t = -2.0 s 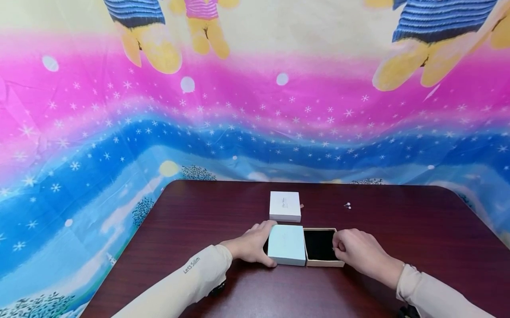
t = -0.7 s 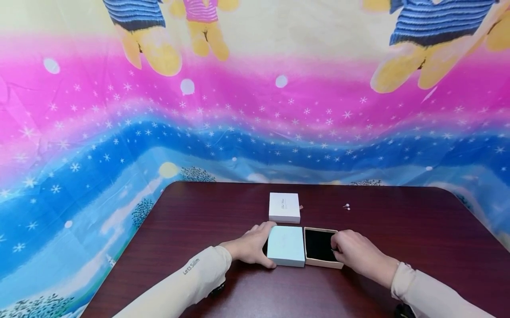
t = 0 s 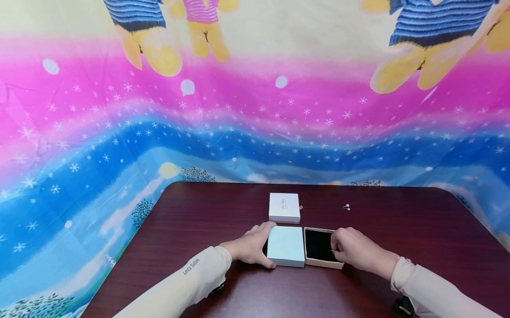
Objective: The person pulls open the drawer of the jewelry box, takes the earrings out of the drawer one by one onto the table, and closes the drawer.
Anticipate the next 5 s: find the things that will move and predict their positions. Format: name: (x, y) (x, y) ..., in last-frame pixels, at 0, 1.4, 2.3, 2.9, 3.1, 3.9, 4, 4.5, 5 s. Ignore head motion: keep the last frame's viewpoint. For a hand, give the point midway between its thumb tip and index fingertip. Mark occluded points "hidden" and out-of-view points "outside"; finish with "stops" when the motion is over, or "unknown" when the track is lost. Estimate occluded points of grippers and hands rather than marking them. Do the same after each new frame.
right hand: (337, 253) (342, 255) (346, 253) (345, 251) (345, 251) (343, 248) (344, 248) (347, 246) (348, 244)

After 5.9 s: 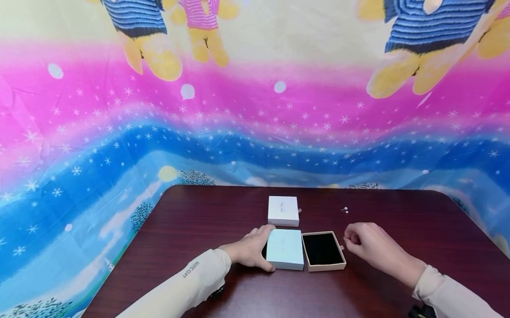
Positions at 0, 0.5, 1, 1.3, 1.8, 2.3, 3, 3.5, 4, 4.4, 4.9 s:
small silver stud earring: hidden hidden (351, 238) (353, 238) (356, 239) (359, 239) (362, 240) (365, 244) (365, 247) (364, 251) (361, 251)
right hand: (351, 242) (355, 241) (357, 241) (359, 241) (362, 242) (364, 241) (367, 245) (371, 249) (371, 253) stops

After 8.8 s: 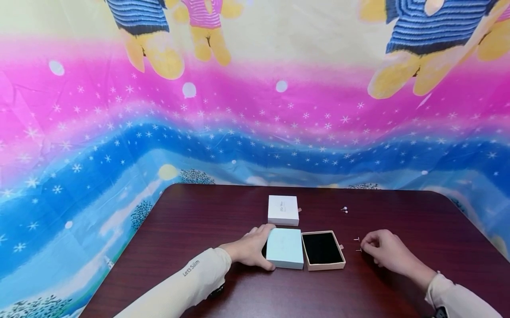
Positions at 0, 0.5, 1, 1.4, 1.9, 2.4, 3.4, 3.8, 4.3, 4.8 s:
right hand: (365, 249) (362, 247) (356, 246) (352, 245) (347, 245) (345, 246) (342, 248) stops

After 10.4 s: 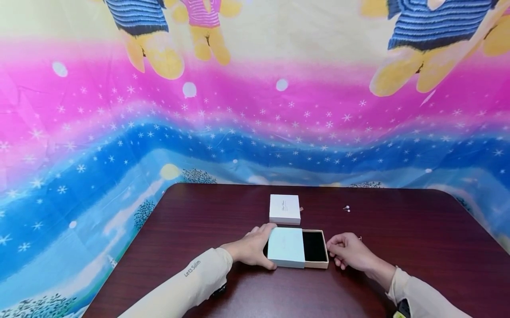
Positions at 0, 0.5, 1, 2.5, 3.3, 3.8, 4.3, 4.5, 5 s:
right hand: (329, 251) (327, 251) (326, 251) (324, 251) (321, 250) stops

